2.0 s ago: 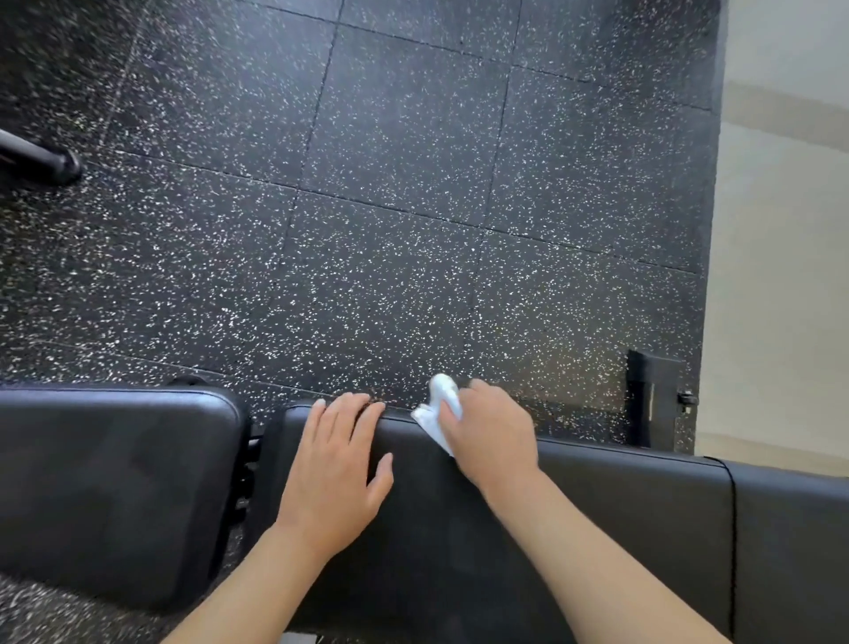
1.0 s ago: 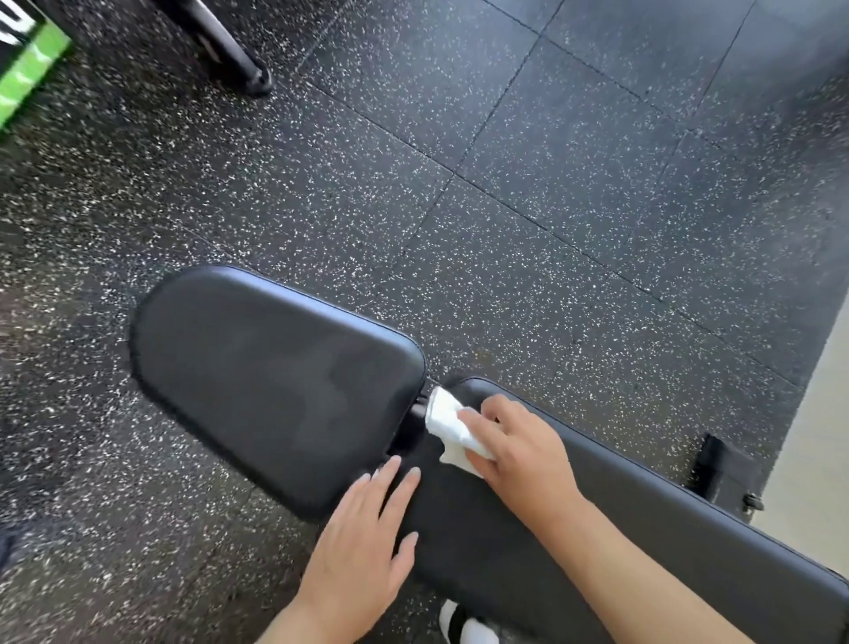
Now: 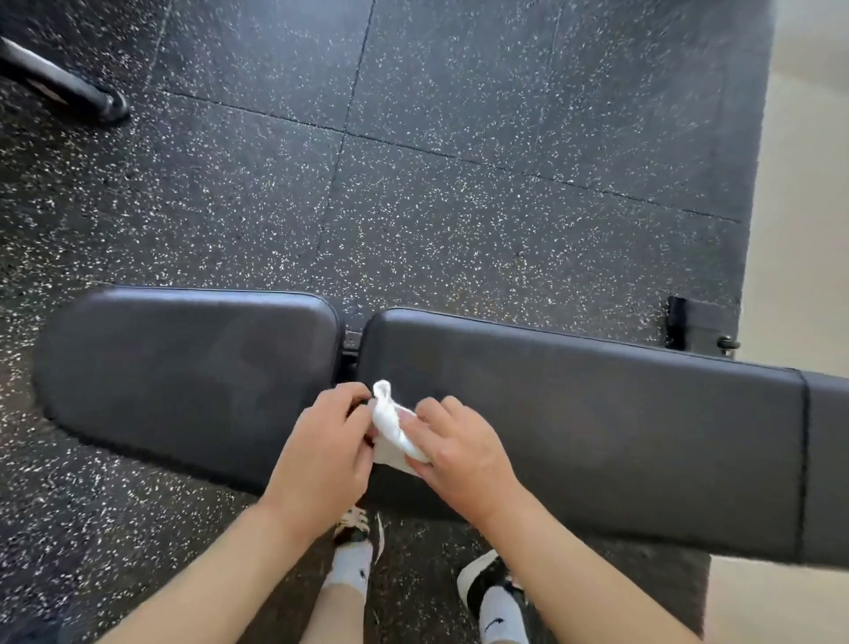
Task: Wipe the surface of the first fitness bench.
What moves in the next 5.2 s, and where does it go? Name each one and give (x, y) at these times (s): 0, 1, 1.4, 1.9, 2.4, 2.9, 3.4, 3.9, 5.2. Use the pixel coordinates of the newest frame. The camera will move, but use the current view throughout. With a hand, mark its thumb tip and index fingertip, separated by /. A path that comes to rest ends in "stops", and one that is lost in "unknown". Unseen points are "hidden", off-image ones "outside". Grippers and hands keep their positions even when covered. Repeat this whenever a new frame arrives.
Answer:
white cleaning cloth: (394, 428) (729, 523) (771, 503) (779, 466) (689, 540) (776, 563) (717, 561) (682, 556) (747, 571)
left hand: (357, 442)/(371, 429) (696, 461)/(726, 433) (704, 454)/(747, 421) (707, 452)/(741, 420) (719, 457)/(760, 429) (710, 447)/(755, 422) (710, 449)/(752, 421) (723, 458)/(759, 428) (708, 448)/(749, 421)
right hand: (413, 443)/(406, 418) (740, 545)/(746, 514) (764, 525)/(782, 506) (772, 493)/(784, 479) (673, 550)/(695, 553) (783, 573)/(774, 571) (732, 570)/(708, 563) (698, 567)/(678, 559) (757, 569)/(772, 577)

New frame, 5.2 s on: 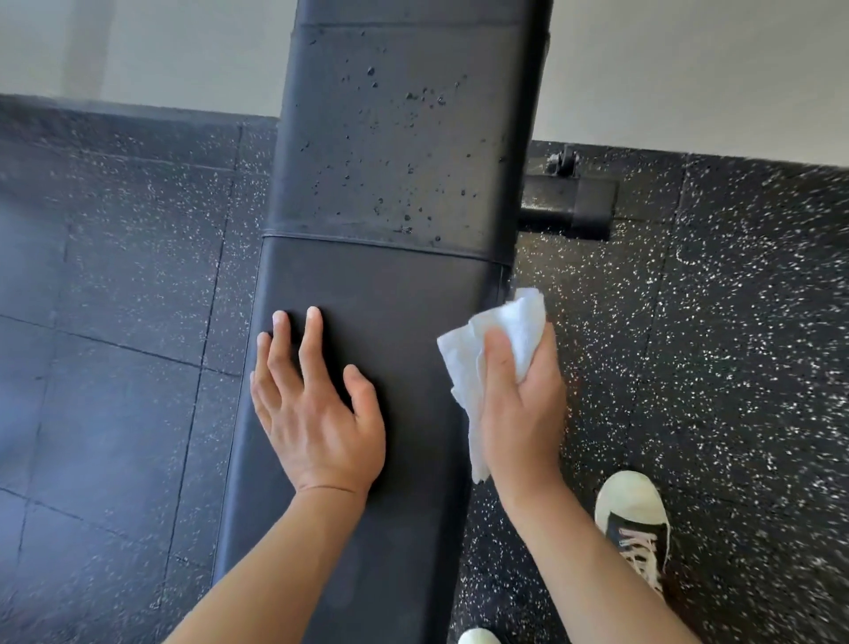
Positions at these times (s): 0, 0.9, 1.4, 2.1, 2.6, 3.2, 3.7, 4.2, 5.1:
white cleaning cloth: (490, 357) outside (462, 506) (464, 509) outside (318, 452) (315, 323) (343, 449) (453, 224)
left hand: (344, 372)/(308, 317) (326, 590)/(323, 528) (324, 592)/(321, 532) (324, 594)/(321, 530) (325, 591)/(319, 528) (328, 591)/(318, 524) (336, 585)/(323, 523) (338, 593)/(331, 523) (288, 266)/(257, 263)
right hand: (494, 330)/(494, 327) outside (472, 502)/(479, 499) (475, 501)/(481, 511) outside (344, 454)/(345, 442) (311, 319)/(337, 299) (353, 416)/(346, 424) (445, 221)/(458, 209)

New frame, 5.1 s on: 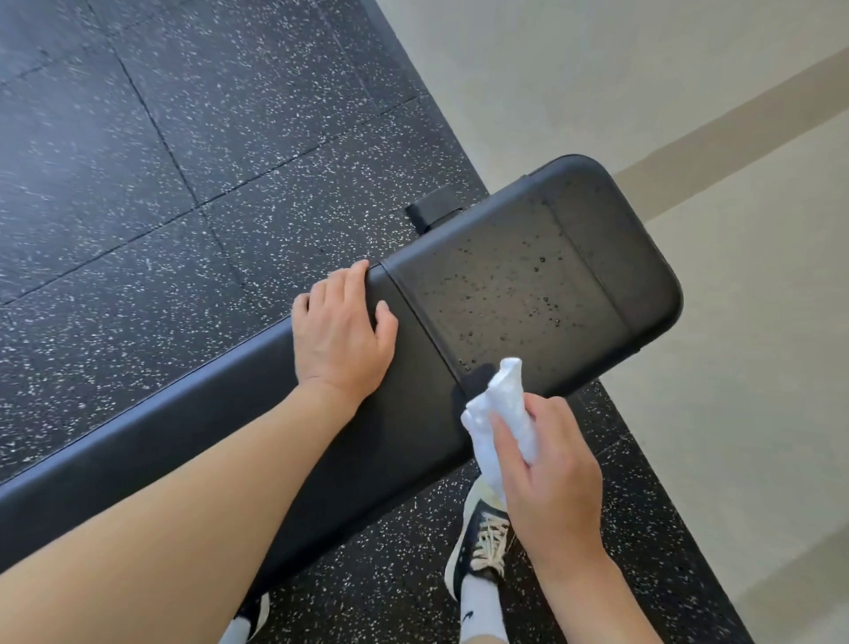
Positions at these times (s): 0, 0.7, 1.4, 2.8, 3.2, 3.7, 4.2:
white cleaning cloth: (500, 420) (408, 263) (427, 277) (489, 385) (410, 230) (516, 337) (424, 276)
right hand: (499, 418)/(510, 412) (413, 258)/(431, 263) (429, 252)/(454, 284) (508, 361)/(515, 396) (416, 216)/(430, 225) (523, 314)/(540, 346) (435, 257)/(444, 278)

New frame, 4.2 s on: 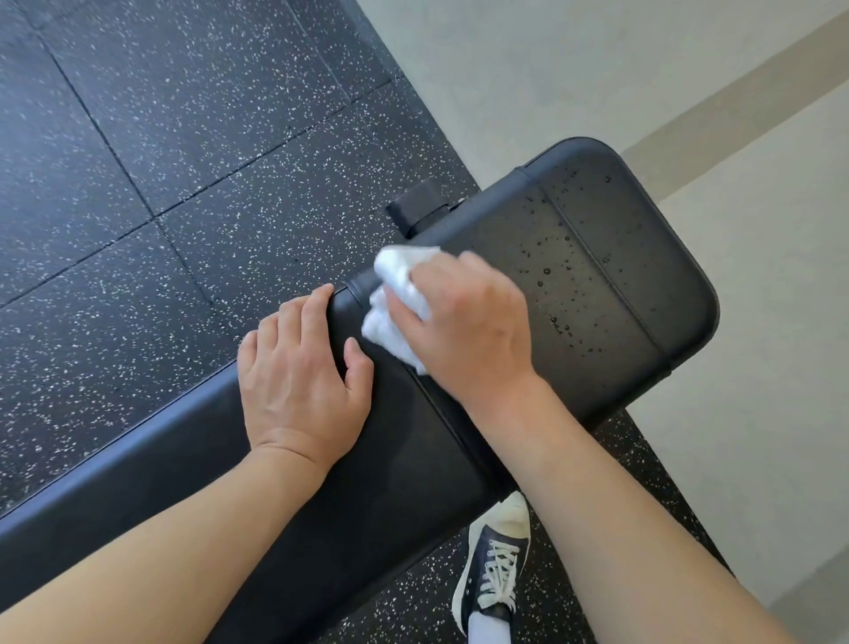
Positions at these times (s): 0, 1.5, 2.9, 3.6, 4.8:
white cleaning cloth: (399, 301) (527, 305) (549, 380) (427, 256) (385, 253)
right hand: (412, 277)/(425, 301) (533, 262)/(574, 304) (565, 352)/(578, 376) (432, 249)/(446, 252) (385, 223)/(408, 228)

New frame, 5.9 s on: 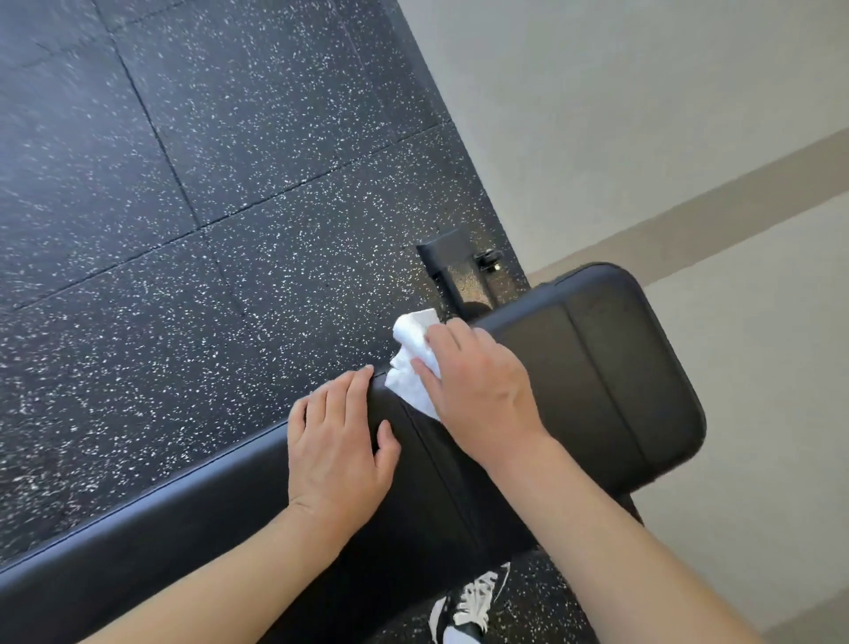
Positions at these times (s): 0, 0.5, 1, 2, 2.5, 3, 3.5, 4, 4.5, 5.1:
white cleaning cloth: (415, 359) (577, 469) (569, 551) (545, 558) (536, 549) (641, 494) (690, 496) (638, 373) (604, 347) (577, 280)
left hand: (382, 422)/(362, 372) (510, 471)/(549, 423) (550, 467)/(588, 417) (550, 463)/(591, 419) (550, 465)/(588, 417) stops
right hand: (421, 357)/(441, 352) (590, 471)/(602, 475) (591, 553)/(563, 557) (568, 556)/(542, 549) (553, 544)/(533, 543) (661, 491)/(647, 492) (703, 497)/(690, 511) (651, 373)/(651, 375) (618, 342)/(624, 343) (591, 268)/(593, 265)

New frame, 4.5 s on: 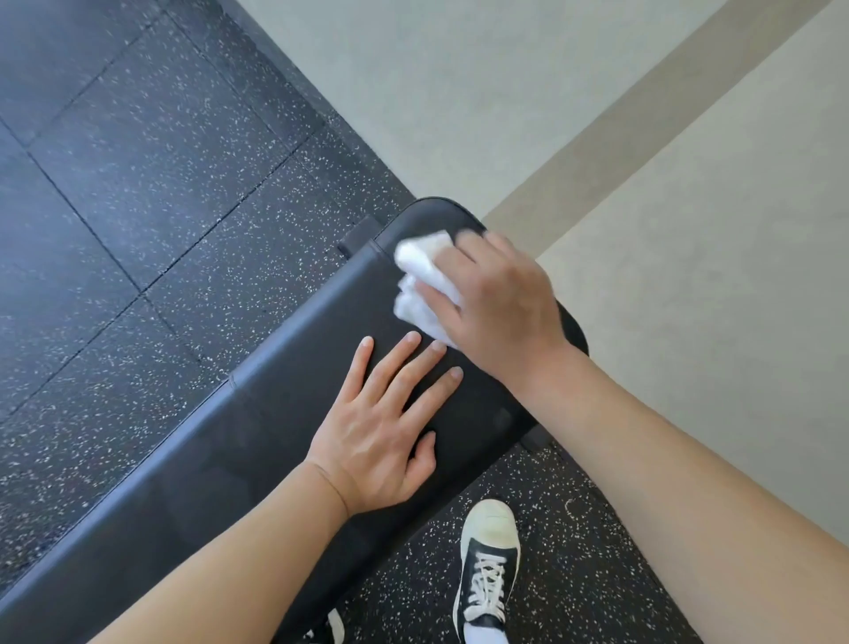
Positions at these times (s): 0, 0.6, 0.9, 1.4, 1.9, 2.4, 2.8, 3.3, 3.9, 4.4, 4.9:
white cleaning cloth: (426, 283) (383, 222) (453, 314) (446, 302) (468, 349) (358, 199) (480, 307) (363, 221) (500, 234) (544, 283) (542, 272)
left hand: (424, 430)/(449, 363) (422, 431)/(450, 366) (425, 430)/(448, 365) (416, 432)/(444, 381) (352, 320)/(340, 270) (354, 318)/(341, 266) stops
right hand: (433, 272)/(453, 272) (386, 204)/(399, 201) (458, 300)/(480, 307) (446, 272)/(484, 296) (466, 331)/(496, 345) (369, 190)/(381, 188) (488, 292)/(508, 310) (350, 203)/(378, 197) (476, 195)/(495, 232) (529, 250)/(533, 274) (530, 243)/(556, 279)

